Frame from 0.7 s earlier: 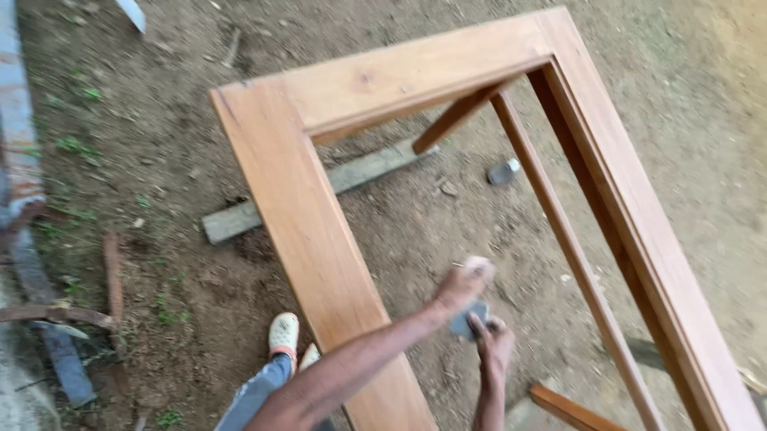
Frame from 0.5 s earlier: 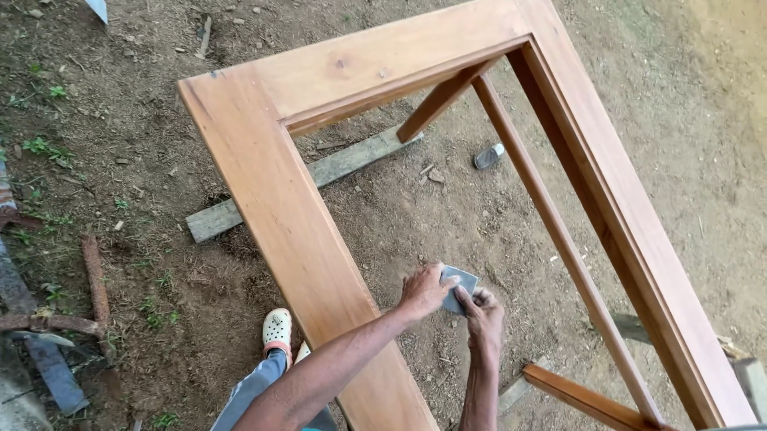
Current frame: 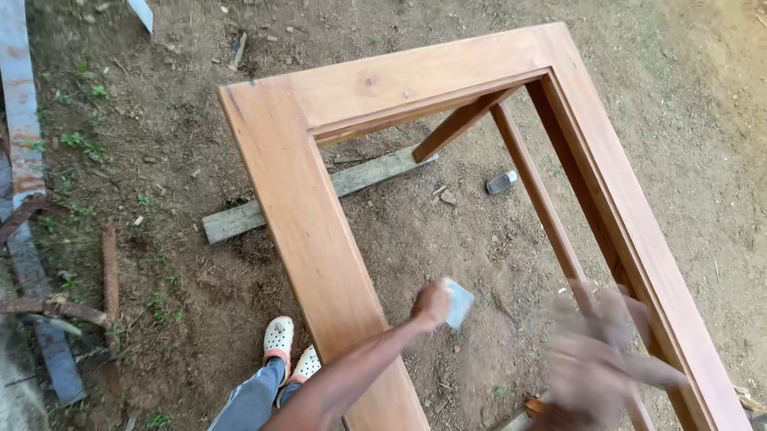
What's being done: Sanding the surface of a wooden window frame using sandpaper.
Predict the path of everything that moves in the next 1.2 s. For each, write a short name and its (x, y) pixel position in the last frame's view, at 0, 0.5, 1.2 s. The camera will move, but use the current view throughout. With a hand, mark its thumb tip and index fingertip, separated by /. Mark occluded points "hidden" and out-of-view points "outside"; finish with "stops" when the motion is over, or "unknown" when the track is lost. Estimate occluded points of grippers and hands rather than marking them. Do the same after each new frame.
grey square of sandpaper: (457, 303) (510, 320) (433, 318)
left hand: (452, 284)/(456, 280) (497, 301)/(501, 296) (389, 212)/(387, 215)
right hand: (563, 316)/(499, 283) (565, 316)/(496, 298) (435, 310)/(436, 305)

